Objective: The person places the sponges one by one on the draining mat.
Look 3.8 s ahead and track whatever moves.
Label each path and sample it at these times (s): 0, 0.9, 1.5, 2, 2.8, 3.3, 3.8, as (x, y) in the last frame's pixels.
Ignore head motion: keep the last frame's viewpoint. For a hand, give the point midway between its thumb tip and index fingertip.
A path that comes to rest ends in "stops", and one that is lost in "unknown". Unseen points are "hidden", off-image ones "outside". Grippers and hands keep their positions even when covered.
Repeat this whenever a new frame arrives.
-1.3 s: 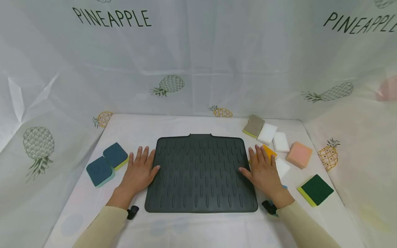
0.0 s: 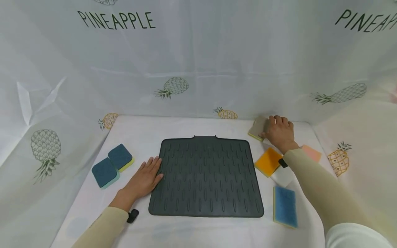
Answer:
tan scouring sponge: (259, 127) (258, 126) (229, 131) (198, 141) (173, 150) stops
right hand: (269, 127) (264, 128) (234, 132) (202, 142) (175, 151) stops

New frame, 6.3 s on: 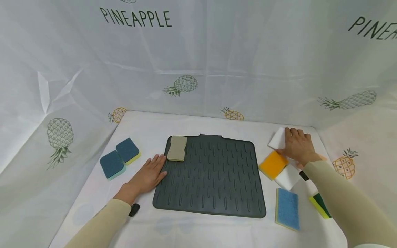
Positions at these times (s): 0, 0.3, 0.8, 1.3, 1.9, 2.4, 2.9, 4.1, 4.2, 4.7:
white sponge: (279, 138) (277, 134) (254, 134) (221, 139) (199, 148) (196, 149) stops
right hand: (286, 141) (283, 138) (260, 136) (224, 140) (201, 149) (197, 149) (196, 150) (213, 139) (223, 139) (279, 141)

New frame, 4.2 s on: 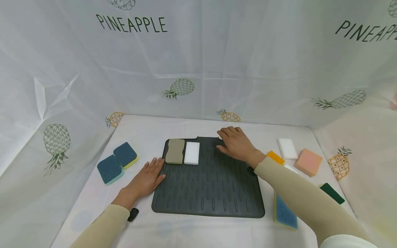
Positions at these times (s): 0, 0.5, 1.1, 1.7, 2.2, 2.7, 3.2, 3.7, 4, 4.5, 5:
white sponge: (288, 149) (288, 149) (288, 149) (291, 148) (291, 142) (265, 137) (233, 141) (213, 152) (210, 153) stops
right hand: (219, 140) (274, 141) (297, 150) (297, 150) (297, 145) (272, 140) (237, 143) (215, 152) (211, 153) stops

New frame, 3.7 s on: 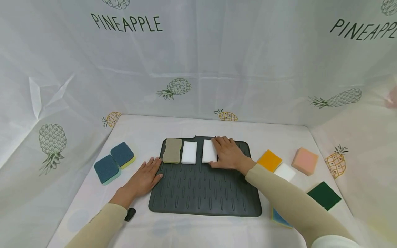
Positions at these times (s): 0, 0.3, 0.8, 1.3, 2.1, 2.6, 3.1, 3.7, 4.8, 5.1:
right hand: (212, 151) (208, 153) (207, 153) (206, 153) (211, 151) (234, 152) (265, 158) (273, 163) (273, 167) (277, 160)

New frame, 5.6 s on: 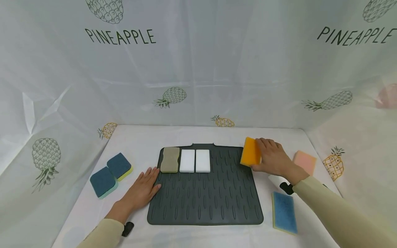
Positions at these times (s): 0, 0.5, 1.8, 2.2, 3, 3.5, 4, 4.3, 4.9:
orange sponge: (251, 152) (230, 158) (224, 160) (223, 161) (222, 162) stops
right hand: (257, 153) (234, 158) (227, 161) (227, 162) (225, 162) (223, 162) (221, 162) (227, 158) (294, 159)

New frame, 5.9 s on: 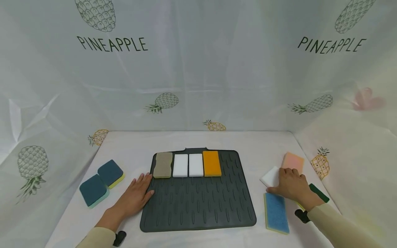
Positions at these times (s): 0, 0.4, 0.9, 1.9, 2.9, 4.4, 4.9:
white sponge: (272, 178) (260, 168) (232, 162) stops
pink sponge: (293, 163) (293, 163) (293, 163) (293, 163) (293, 163) (289, 159) (277, 155)
right hand: (279, 185) (266, 171) (237, 163) (235, 163) (301, 165) (301, 164) (286, 157)

